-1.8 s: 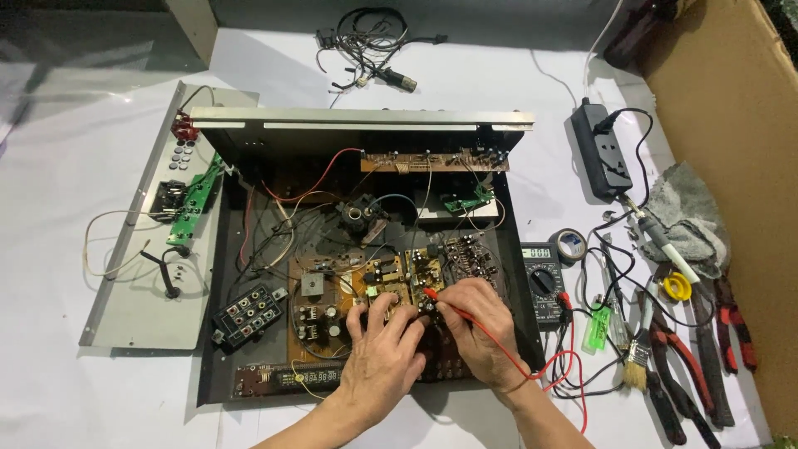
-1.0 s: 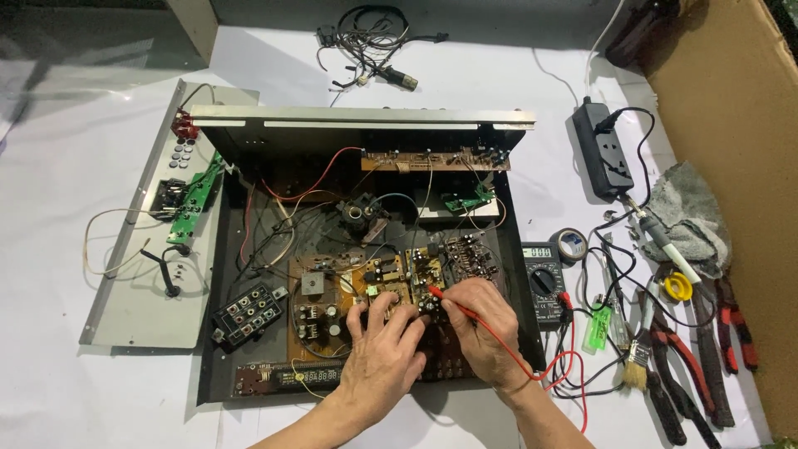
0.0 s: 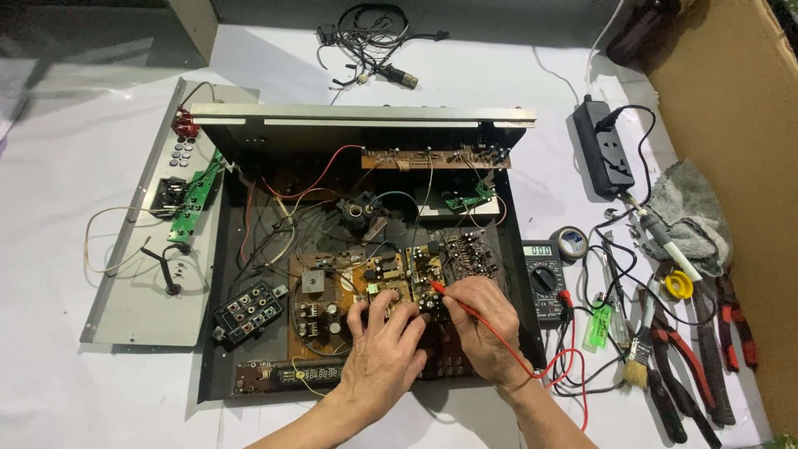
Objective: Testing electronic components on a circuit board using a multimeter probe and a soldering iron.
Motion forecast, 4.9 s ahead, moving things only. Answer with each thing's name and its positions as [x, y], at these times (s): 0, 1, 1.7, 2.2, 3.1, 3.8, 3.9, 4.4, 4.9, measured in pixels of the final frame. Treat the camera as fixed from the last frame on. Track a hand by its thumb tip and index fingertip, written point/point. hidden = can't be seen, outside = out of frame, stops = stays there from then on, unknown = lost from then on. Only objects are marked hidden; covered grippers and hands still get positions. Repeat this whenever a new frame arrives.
left hand: [417, 350]/[419, 324] [418, 352]/[418, 323] [416, 349]/[419, 321] [420, 351]/[419, 322] [423, 351]/[421, 321] [423, 350]/[421, 322] [424, 352]/[422, 321] [435, 369]/[423, 347] [443, 380]/[429, 343]

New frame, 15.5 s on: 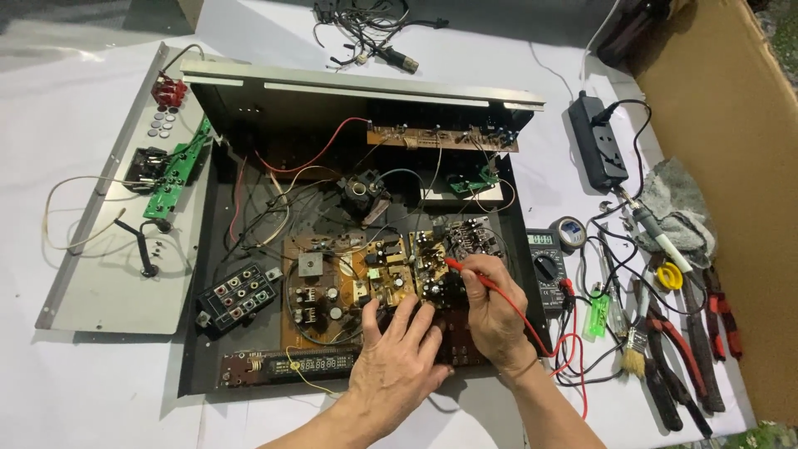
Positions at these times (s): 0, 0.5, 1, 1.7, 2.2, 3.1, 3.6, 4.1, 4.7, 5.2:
red multimeter probe: [470, 273] [468, 274] [467, 275] [468, 267] [469, 267] [478, 272] [473, 280] [485, 268] [510, 268] [442, 288]
left hand: [445, 370]/[433, 327] [444, 368]/[433, 328] [445, 370]/[433, 328] [448, 368]/[434, 324] [447, 368]/[433, 324] [447, 369]/[435, 325] [392, 290]/[383, 284] [362, 278]/[353, 263] [368, 285]/[362, 273] [388, 298]/[378, 262]
right hand: [469, 274]/[464, 270] [465, 277]/[460, 271] [461, 278]/[458, 273] [464, 271]/[458, 266] [464, 271]/[459, 266] [484, 270]/[474, 266] [476, 276]/[471, 279] [499, 261]/[484, 265] [527, 257]/[507, 265] [443, 286]/[434, 281]

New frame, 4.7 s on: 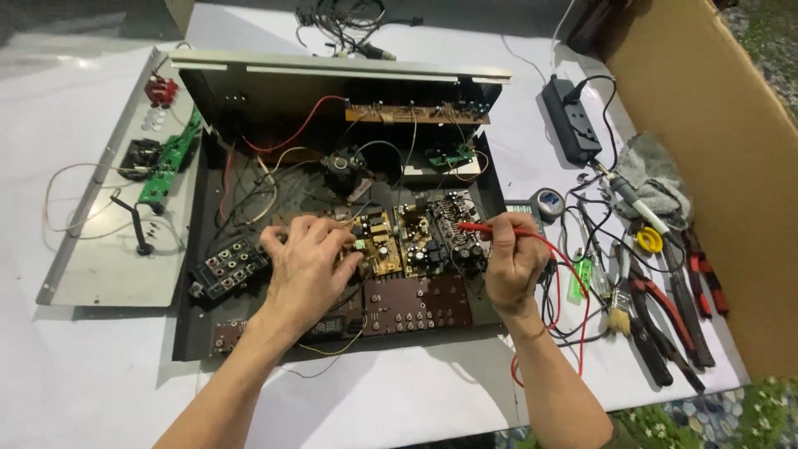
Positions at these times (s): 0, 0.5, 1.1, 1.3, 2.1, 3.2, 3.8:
red multimeter probe: [487, 228] [422, 248] [420, 251] [422, 251] [424, 245] [413, 236] [412, 240]
left hand: [355, 257]/[348, 245] [374, 265]/[363, 232] [376, 276]/[356, 236] [374, 278]/[357, 238] [372, 276]/[359, 235] [376, 284]/[357, 235] [375, 285]/[357, 239]
right hand: [502, 215]/[485, 227] [423, 246]/[414, 241] [419, 250]/[410, 248] [421, 249]/[411, 247] [423, 244]/[417, 240] [417, 240]/[408, 235] [414, 246]/[408, 239]

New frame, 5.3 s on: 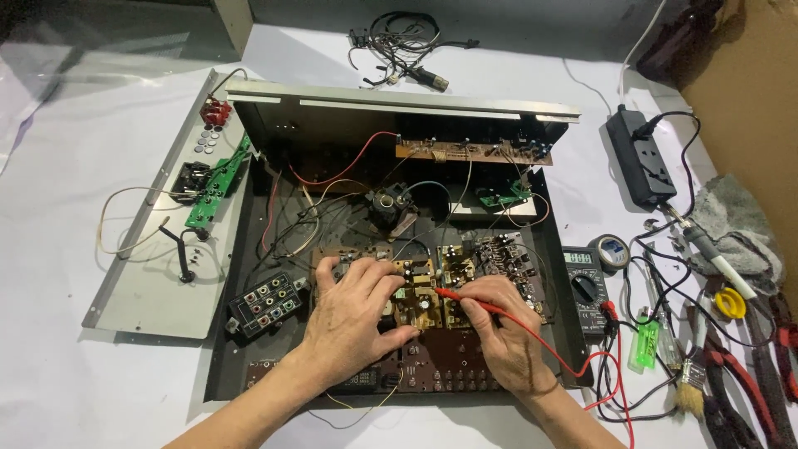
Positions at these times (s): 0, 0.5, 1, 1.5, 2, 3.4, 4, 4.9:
right hand: [467, 302]/[459, 296] [470, 302]/[462, 297] [465, 304]/[458, 296] [466, 304]/[459, 295] [474, 300]/[465, 298] [471, 307]/[464, 312] stops

